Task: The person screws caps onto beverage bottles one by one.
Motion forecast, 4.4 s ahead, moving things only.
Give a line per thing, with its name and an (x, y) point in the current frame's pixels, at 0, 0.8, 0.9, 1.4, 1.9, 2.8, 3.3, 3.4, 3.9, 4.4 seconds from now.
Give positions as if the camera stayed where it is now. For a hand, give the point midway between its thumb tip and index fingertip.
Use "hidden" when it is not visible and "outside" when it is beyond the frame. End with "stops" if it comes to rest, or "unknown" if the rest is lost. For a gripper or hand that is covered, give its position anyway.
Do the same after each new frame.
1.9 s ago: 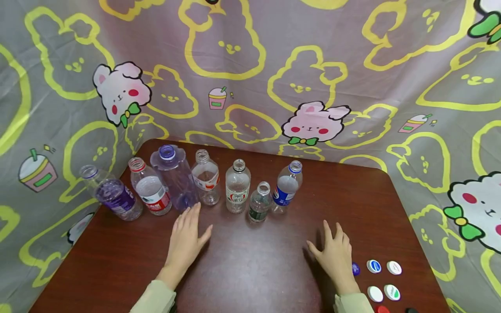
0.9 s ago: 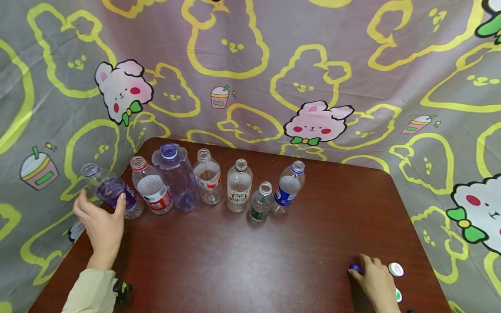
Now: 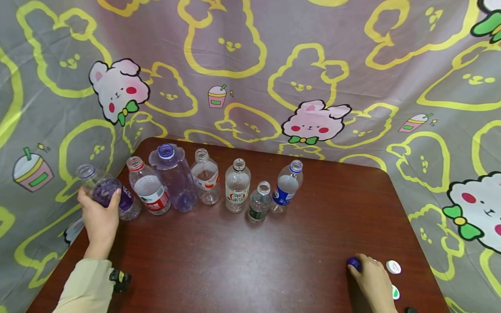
clear bottle with purple label: (110, 193) (125, 216) (132, 219) (172, 217) (221, 220) (262, 218) stops
purple bottle cap: (354, 263) (347, 243) (346, 240) (336, 227) (318, 216) (279, 198) (271, 199) stops
left hand: (98, 188) (115, 211) (124, 213) (167, 214) (221, 218) (263, 216) stops
right hand: (353, 263) (347, 241) (346, 239) (335, 226) (316, 216) (276, 197) (268, 198) stops

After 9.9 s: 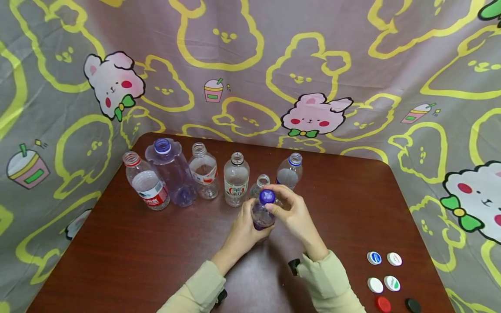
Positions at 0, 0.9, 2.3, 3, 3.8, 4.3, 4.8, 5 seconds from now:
clear bottle with purple label: (263, 214) (264, 215) (135, 218) (117, 208) stops
purple bottle cap: (267, 197) (269, 198) (114, 198) (91, 188) stops
left hand: (264, 215) (264, 215) (130, 218) (110, 207) (101, 210) (104, 211) (158, 175) (161, 164)
right hand: (264, 197) (268, 198) (397, 242) (400, 254) (396, 257) stops

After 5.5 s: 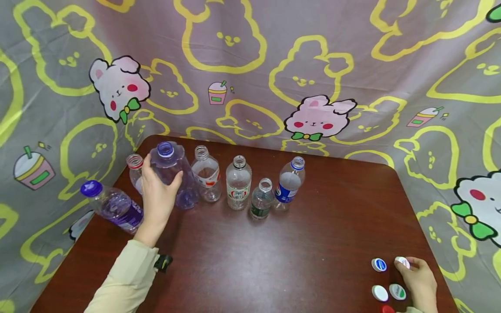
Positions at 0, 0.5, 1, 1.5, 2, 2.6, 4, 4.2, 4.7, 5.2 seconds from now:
large translucent purple bottle: (175, 176) (175, 181) (185, 196) (232, 214) (256, 217) (260, 216) stops
white cap with red print: (402, 263) (403, 250) (392, 227) (358, 203) (311, 191) (271, 193) stops
left hand: (163, 164) (167, 173) (175, 186) (227, 205) (254, 208) (260, 210) stops
right hand: (404, 263) (403, 249) (393, 227) (358, 202) (310, 191) (270, 194) (267, 194) stops

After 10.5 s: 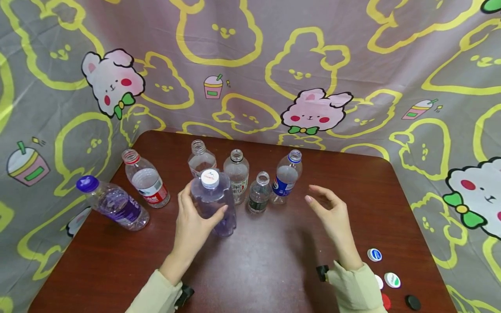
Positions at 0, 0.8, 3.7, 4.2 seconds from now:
large translucent purple bottle: (215, 203) (181, 192) (174, 181) (174, 181)
white cap with red print: (210, 177) (168, 166) (162, 155) (162, 155)
red bottle cap: (386, 302) hidden (392, 282) (381, 259)
left hand: (209, 196) (170, 185) (127, 154) (133, 161)
right hand: (309, 193) (372, 220) (390, 285) (380, 258)

